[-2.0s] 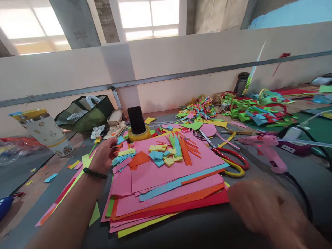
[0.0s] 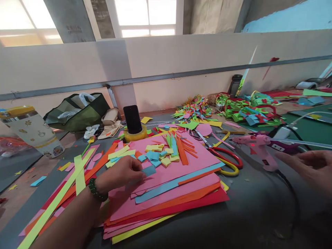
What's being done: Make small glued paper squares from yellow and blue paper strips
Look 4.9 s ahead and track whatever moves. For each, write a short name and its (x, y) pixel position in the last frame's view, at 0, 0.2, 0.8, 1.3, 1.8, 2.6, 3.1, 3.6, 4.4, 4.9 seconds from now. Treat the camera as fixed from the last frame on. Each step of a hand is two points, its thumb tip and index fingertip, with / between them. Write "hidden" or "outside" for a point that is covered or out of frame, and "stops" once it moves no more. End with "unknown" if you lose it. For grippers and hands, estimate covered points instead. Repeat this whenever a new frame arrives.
pink hot glue gun: (261, 145) (261, 145) (210, 150) (168, 164) (166, 165) (255, 144) stops
short blue paper strip: (149, 171) (147, 175) (147, 176) (147, 176) (146, 176) (135, 170) (137, 157) (141, 155) (159, 158) (158, 164)
left hand: (147, 176)/(140, 181) (145, 179)/(142, 175) (142, 175)/(143, 172) (141, 176)/(142, 172) (142, 176)/(142, 172) (142, 161)/(139, 163) (136, 152)/(132, 150) (141, 152)/(137, 153) (158, 162)/(154, 167) (158, 165)/(159, 170)

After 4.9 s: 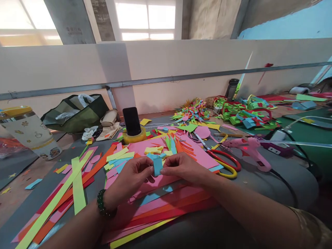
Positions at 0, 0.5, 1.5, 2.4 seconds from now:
short blue paper strip: (157, 166) (158, 167) (161, 174) (107, 139)
left hand: (157, 167)/(158, 172) (157, 171)/(158, 173) (163, 172)/(160, 177) (105, 140)/(104, 140)
right hand: (160, 172)/(168, 174) (161, 172)/(168, 175) (162, 169)/(165, 160) (168, 196)/(165, 203)

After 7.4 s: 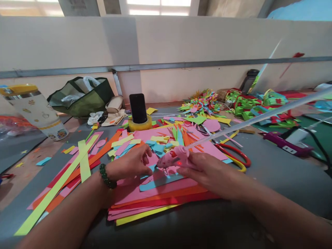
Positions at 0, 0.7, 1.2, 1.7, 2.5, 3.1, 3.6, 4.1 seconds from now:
pink hot glue gun: (177, 156) (239, 148) (275, 142) (271, 146) stops
short blue paper strip: (151, 169) (150, 170) (134, 135) (149, 145) (169, 159) (168, 163) (168, 167) (159, 152)
left hand: (153, 172)/(151, 159) (152, 170)/(152, 159) (135, 134)/(131, 133) (149, 141)/(146, 144) (169, 161)/(167, 170) (166, 167)/(166, 174) (167, 169)/(167, 175) (157, 153)/(155, 153)

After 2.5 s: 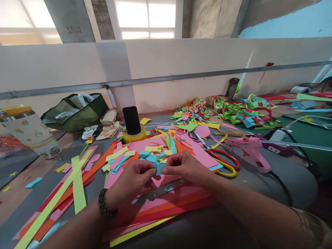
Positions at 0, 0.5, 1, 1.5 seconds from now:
short blue paper strip: (160, 168) (160, 172) (160, 177) (150, 163)
left hand: (161, 170)/(159, 180) (158, 177)/(158, 184) (159, 178)/(160, 185) (147, 164)/(146, 163)
right hand: (161, 171)/(169, 173) (161, 175)/(170, 175) (161, 176)/(164, 168) (164, 186)/(160, 184)

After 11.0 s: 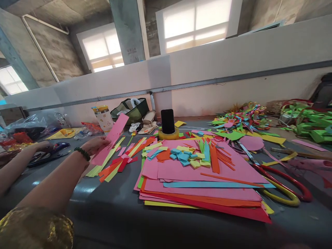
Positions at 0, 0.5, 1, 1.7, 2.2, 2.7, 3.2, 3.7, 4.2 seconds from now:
wide pink paper strip with gold marking: (112, 138) (122, 155) (122, 155) (122, 155) (122, 155) (122, 155) (122, 155) (122, 155) hidden
plain pink paper strip: hidden hidden hidden hidden (212, 118) (204, 115) (189, 110) (193, 145) (167, 130)
left hand: (111, 140)/(112, 145) (116, 152)/(114, 152) (149, 154)/(147, 151) (186, 185)/(177, 193) (185, 177)/(173, 184) (181, 168)/(172, 178) (174, 135)/(180, 139) (178, 152)/(178, 158) (164, 137)/(164, 138)

